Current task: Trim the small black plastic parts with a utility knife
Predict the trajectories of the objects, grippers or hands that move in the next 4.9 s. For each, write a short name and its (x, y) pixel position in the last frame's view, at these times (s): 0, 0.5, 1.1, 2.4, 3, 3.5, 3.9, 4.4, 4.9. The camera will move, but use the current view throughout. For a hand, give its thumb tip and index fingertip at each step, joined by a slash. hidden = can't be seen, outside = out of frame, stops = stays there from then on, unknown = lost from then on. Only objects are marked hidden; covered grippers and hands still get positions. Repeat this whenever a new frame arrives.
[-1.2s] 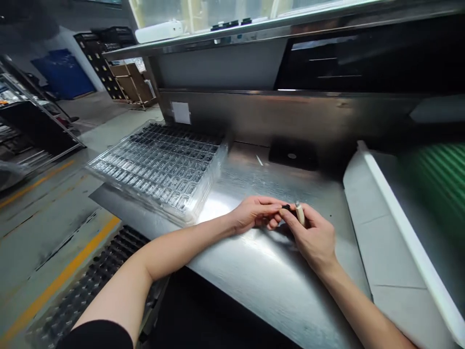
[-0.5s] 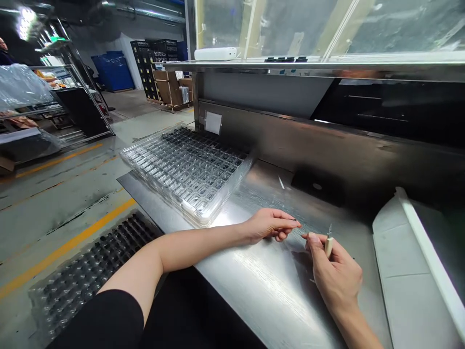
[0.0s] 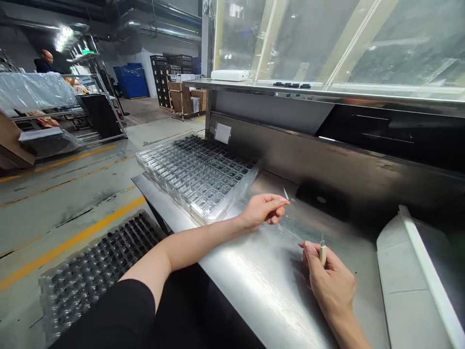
utility knife with cream handle: (323, 253) (317, 252) (318, 254) (313, 240) (324, 249) (329, 250) (330, 251) (331, 253) (336, 255)
left hand: (290, 199)/(288, 205) (198, 144)/(198, 143) (197, 151)/(197, 152) (234, 94)/(238, 84) (360, 191)/(443, 179) (209, 315)/(226, 321) (201, 326)/(210, 325) (212, 336)/(220, 332) (235, 330)/(240, 329)
right hand: (306, 244)/(303, 254) (302, 243)/(299, 254) (301, 244)/(297, 250) (309, 238)/(294, 241) (321, 239)/(299, 240) (321, 241)/(301, 240) unknown

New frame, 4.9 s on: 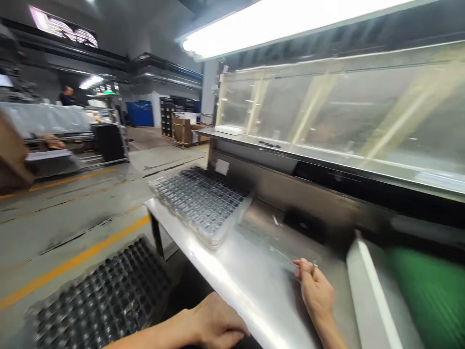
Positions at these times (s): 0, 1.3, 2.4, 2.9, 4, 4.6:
utility knife with cream handle: (314, 269) hidden (296, 243) stops
left hand: (239, 341)/(244, 340) (320, 310)/(328, 320) (298, 257)/(296, 252) (298, 259)/(297, 253) (297, 260)/(296, 253) (298, 263)/(298, 254)

